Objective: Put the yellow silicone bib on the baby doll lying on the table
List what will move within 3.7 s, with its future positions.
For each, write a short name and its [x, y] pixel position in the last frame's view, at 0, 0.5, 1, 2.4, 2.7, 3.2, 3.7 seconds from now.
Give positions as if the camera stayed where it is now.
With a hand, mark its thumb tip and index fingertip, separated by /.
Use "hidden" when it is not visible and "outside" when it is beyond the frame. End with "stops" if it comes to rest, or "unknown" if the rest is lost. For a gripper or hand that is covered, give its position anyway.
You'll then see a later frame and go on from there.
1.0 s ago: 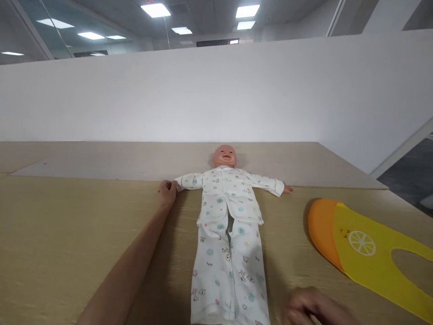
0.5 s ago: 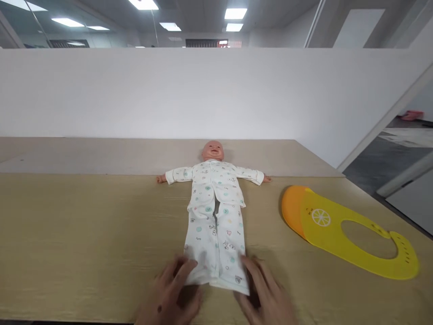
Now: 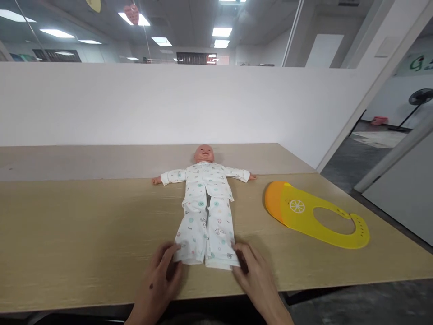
yellow silicone bib with orange pocket: [308, 211] [308, 211] [308, 211] [304, 210] [295, 204] [306, 291] [227, 222]
left hand: [178, 262]/[181, 249] [177, 267]/[179, 264] [184, 266]/[189, 253] [176, 262]/[175, 253] [174, 263]/[175, 255] [223, 284]/[230, 260] [184, 198]/[183, 206]
right hand: [240, 264]/[232, 252] [239, 266]/[239, 265] [239, 259]/[240, 264] [346, 239]/[343, 235] [328, 211]/[325, 206] [341, 219]/[308, 207] [279, 163]/[253, 164]

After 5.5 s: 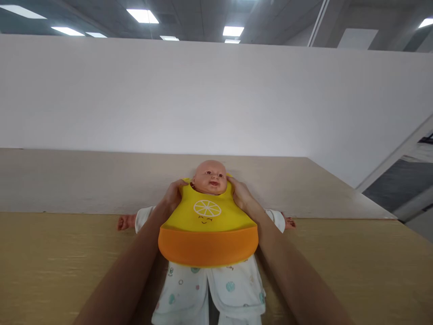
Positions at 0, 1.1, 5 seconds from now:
yellow silicone bib with orange pocket: [208, 224] [213, 233] [215, 233]
baby doll in white pajamas: [210, 269] [210, 282] [211, 284]
left hand: [188, 186]/[195, 183] [197, 185]/[204, 184] [192, 185]/[187, 190]
right hand: [225, 179]/[219, 181] [213, 181]/[207, 184] [212, 182]/[208, 185]

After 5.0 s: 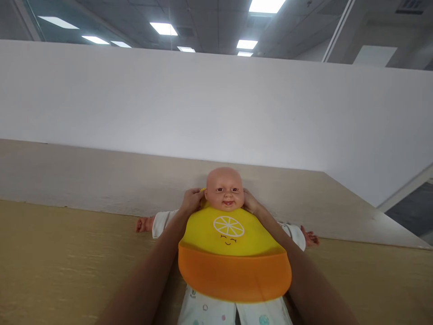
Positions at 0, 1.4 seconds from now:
left hand: [209, 192]/[203, 197] [210, 196]/[207, 189]

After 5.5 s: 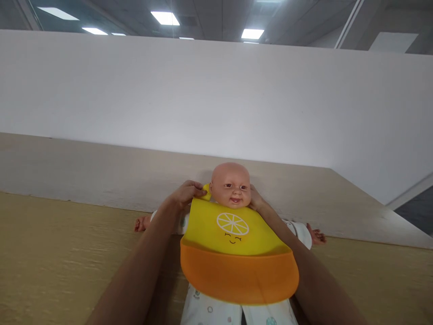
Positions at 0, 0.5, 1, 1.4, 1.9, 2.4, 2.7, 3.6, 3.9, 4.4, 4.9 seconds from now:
yellow silicone bib with orange pocket: [235, 246] [235, 246] [232, 245] [229, 243] [227, 240] [226, 238] stops
baby doll in white pajamas: [239, 305] [239, 305] [238, 306] [237, 305] [235, 302] [232, 294] [232, 289] stops
left hand: [209, 196]/[205, 194] [210, 193]/[210, 191] [211, 191]/[216, 183] [212, 188]/[216, 184] [208, 186]/[212, 184] [210, 185]/[209, 192] [209, 187]/[209, 193] [211, 184]/[209, 193] [210, 185]/[207, 194] [212, 185]/[211, 193] [208, 186]/[207, 194]

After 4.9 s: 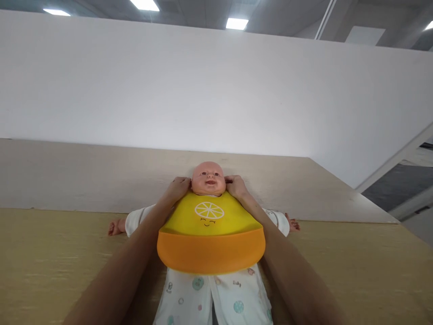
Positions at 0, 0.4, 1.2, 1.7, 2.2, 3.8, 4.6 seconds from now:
yellow silicone bib with orange pocket: [210, 228] [208, 223] [209, 216] stops
left hand: [190, 182]/[190, 190] [188, 193]/[189, 196] [178, 200]/[181, 197] [141, 224]/[148, 216] outside/[162, 292] [148, 321]/[154, 304] unknown
right hand: [226, 188]/[218, 184] [232, 198]/[228, 191] [241, 199]/[237, 191] [277, 227]/[272, 217] outside/[261, 283] outside/[251, 281] outside

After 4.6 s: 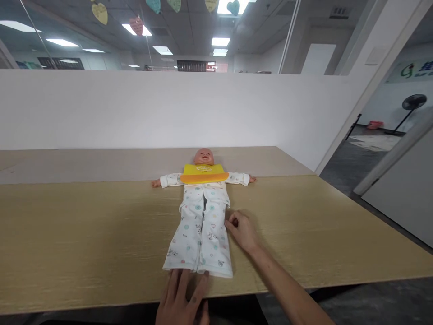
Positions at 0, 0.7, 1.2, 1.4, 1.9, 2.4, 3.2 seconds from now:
left hand: [195, 297]/[207, 275] [215, 298]/[216, 271] [182, 279]/[186, 270] [172, 223]/[171, 218] [185, 213]/[182, 208] [181, 210]/[181, 210] [176, 209]/[180, 201]
right hand: [227, 223]/[230, 226] [230, 219]/[229, 216] [230, 218]/[225, 212] [228, 216]/[226, 211] [217, 221]/[222, 210] [221, 224]/[221, 212] [236, 200]/[232, 202]

